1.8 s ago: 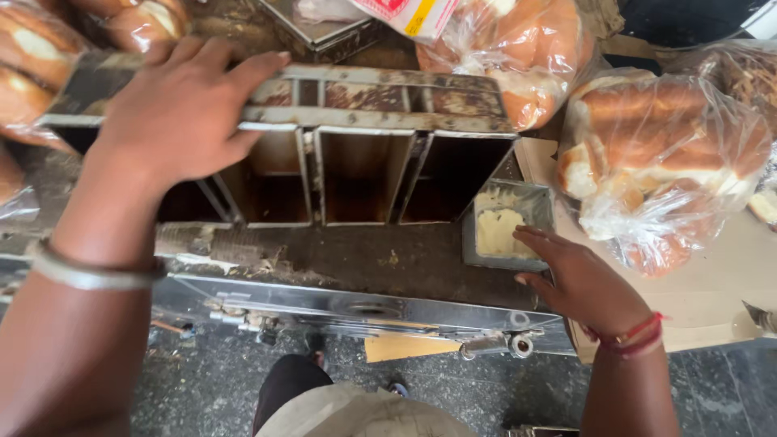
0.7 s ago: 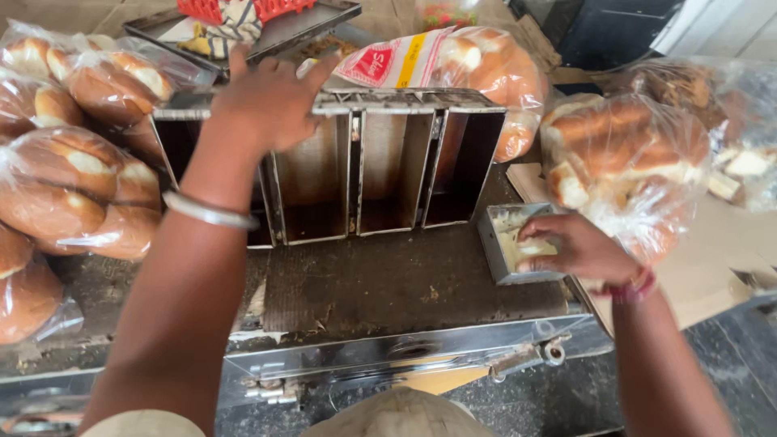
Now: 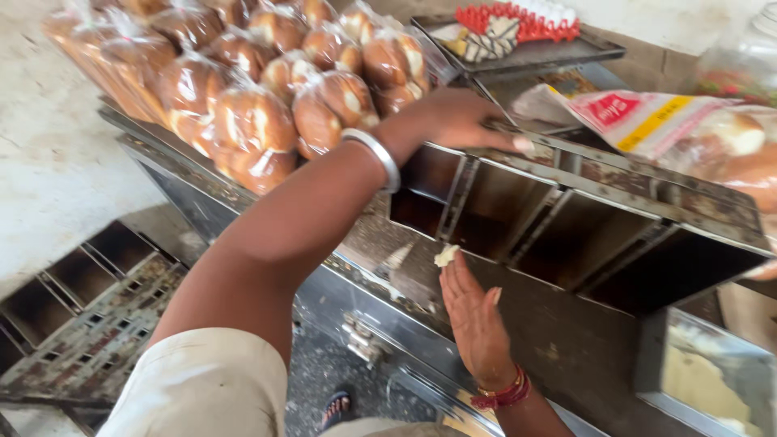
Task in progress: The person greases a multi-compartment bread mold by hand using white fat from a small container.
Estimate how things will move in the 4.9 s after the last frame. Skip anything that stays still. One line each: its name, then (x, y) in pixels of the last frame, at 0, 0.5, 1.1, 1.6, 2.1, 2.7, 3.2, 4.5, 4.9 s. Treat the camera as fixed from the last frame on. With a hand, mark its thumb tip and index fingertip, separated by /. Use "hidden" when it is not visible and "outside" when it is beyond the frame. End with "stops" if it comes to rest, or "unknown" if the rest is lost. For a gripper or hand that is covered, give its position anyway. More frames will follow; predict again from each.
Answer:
four-compartment metal bread mold: (565, 218) (556, 221) (550, 226) (560, 218) (560, 224) (561, 228) (556, 227) (549, 227) (550, 228)
left hand: (519, 151)/(502, 126) (510, 164)/(505, 146) (506, 166)/(501, 143) (501, 167)/(507, 140) (501, 171)/(504, 140) (502, 167)/(506, 141) (503, 168)/(506, 142) (501, 166)/(498, 141) (501, 166)/(496, 138)
right hand: (501, 288)/(458, 252) (384, 207)/(406, 177) (372, 221)/(395, 216) (496, 229)/(493, 220) (469, 262)/(477, 216) (448, 217)/(481, 191) (429, 266)/(461, 296) (504, 266)/(533, 247) (491, 275)/(518, 271)

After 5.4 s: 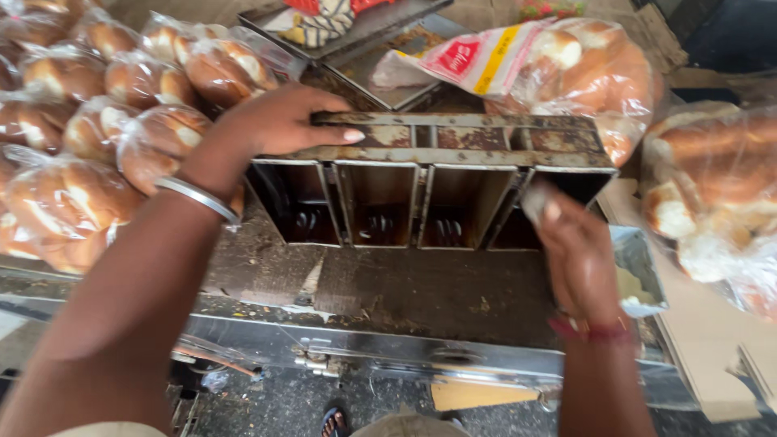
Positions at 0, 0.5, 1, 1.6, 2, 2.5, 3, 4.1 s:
four-compartment metal bread mold: (425, 176) (417, 180) (414, 186) (415, 177) (413, 179) (402, 179) (393, 175) (390, 177)
left hand: (354, 141)/(347, 113) (344, 140)/(339, 112) (341, 136)/(334, 118) (341, 135)/(342, 111) (338, 136)/(333, 107) (332, 134)/(328, 119) (326, 129)/(325, 115) (323, 128)/(325, 115)
right hand: (549, 218)/(539, 197) (488, 249)/(487, 233) (483, 240)/(489, 226) (472, 235)/(501, 251) (599, 274)/(641, 245) (580, 325)/(644, 283) (757, 345)/(691, 318) (554, 329)/(599, 290)

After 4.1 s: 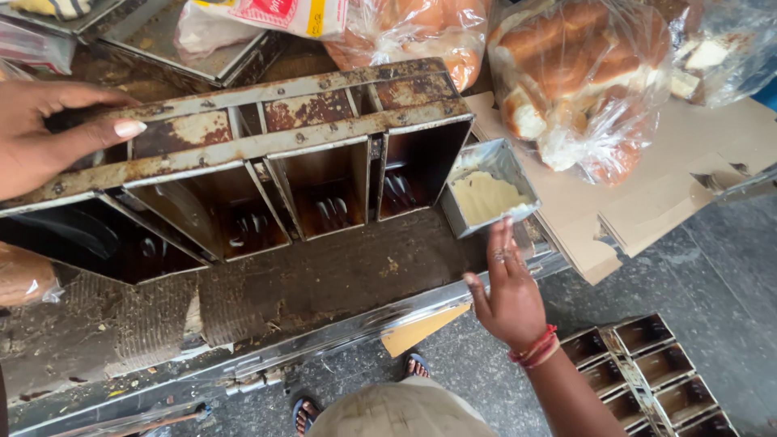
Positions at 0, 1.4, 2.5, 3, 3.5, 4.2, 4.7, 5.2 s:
four-compartment metal bread mold: (255, 168) (262, 168) (272, 168) (271, 168) (280, 171) (280, 160) stops
left hand: (134, 129)/(131, 110) (132, 126)/(127, 102) (135, 133)/(130, 104) (138, 133)/(124, 105) (141, 132)/(131, 105) (176, 184)/(165, 62) (164, 168)/(166, 61) (162, 173)/(162, 65)
right hand: (469, 273)/(496, 224) (543, 221)/(509, 216) (502, 215)/(505, 220) (523, 213)/(514, 219) (481, 236)/(480, 263) (435, 184)/(416, 145) (416, 183)/(395, 137) (409, 190)/(398, 151)

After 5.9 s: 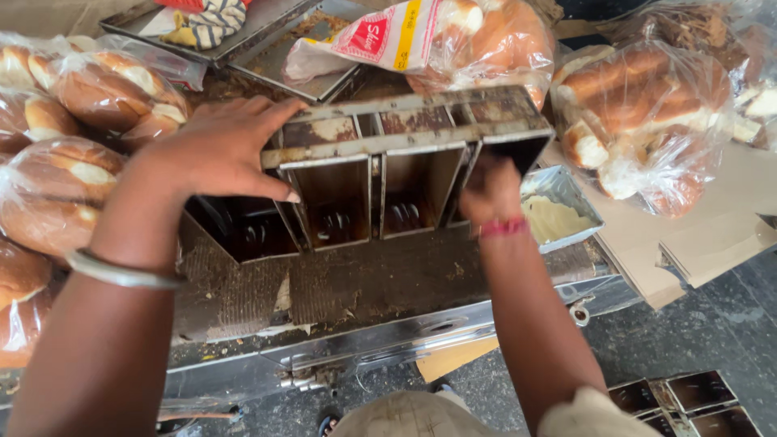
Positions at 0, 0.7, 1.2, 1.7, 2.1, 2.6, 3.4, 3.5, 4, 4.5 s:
left hand: (287, 197)/(297, 97) (262, 190)/(281, 84) (264, 198)/(285, 92) (258, 186)/(283, 96) (263, 192)/(281, 91) (264, 185)/(280, 93) (274, 176)/(282, 87) (275, 174)/(283, 84) (277, 190)/(280, 95) (293, 181)/(277, 96)
right hand: (483, 147)/(484, 145) (532, 221)/(533, 214) (585, 207)/(530, 192) (398, 179)/(385, 134) (397, 163)/(394, 157) (348, 228)/(337, 197) (336, 206)/(323, 164) (336, 223)/(327, 186) (349, 217)/(337, 191) (244, 239)/(228, 186)

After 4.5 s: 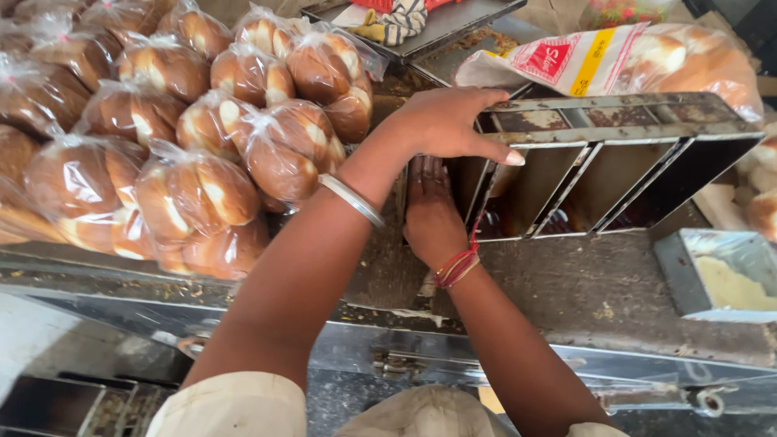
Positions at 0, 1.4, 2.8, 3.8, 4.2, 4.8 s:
four-compartment metal bread mold: (577, 164) (506, 162) (535, 180) stops
left hand: (509, 166)/(499, 90) (383, 144)/(380, 114) (634, 162)/(636, 118) (490, 151)/(443, 140) (493, 151)/(443, 139) (477, 157)/(435, 140)
right hand: (417, 212)/(422, 162) (691, 307)/(699, 281) (631, 290)/(638, 283) (354, 244)/(369, 200) (356, 260)/(380, 253) (442, 236)/(440, 196)

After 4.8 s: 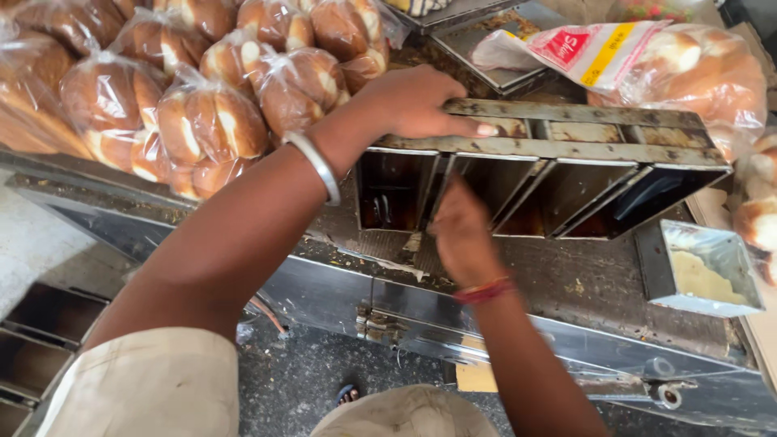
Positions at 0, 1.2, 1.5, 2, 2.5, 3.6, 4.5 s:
four-compartment metal bread mold: (534, 168) (532, 173) (533, 174) (529, 172) (536, 174) (530, 177) (511, 167)
left hand: (482, 138)/(446, 118) (477, 141)/(450, 104) (480, 141)/(451, 99) (479, 141)/(453, 97) (478, 146)/(450, 97) (479, 148)/(453, 103) (467, 129)/(448, 84)
right hand: (442, 216)/(445, 176) (406, 247)/(442, 208) (514, 254)/(509, 234) (626, 193)/(570, 173) (609, 200)/(538, 174) (526, 264)/(544, 252) (580, 225)/(589, 210)

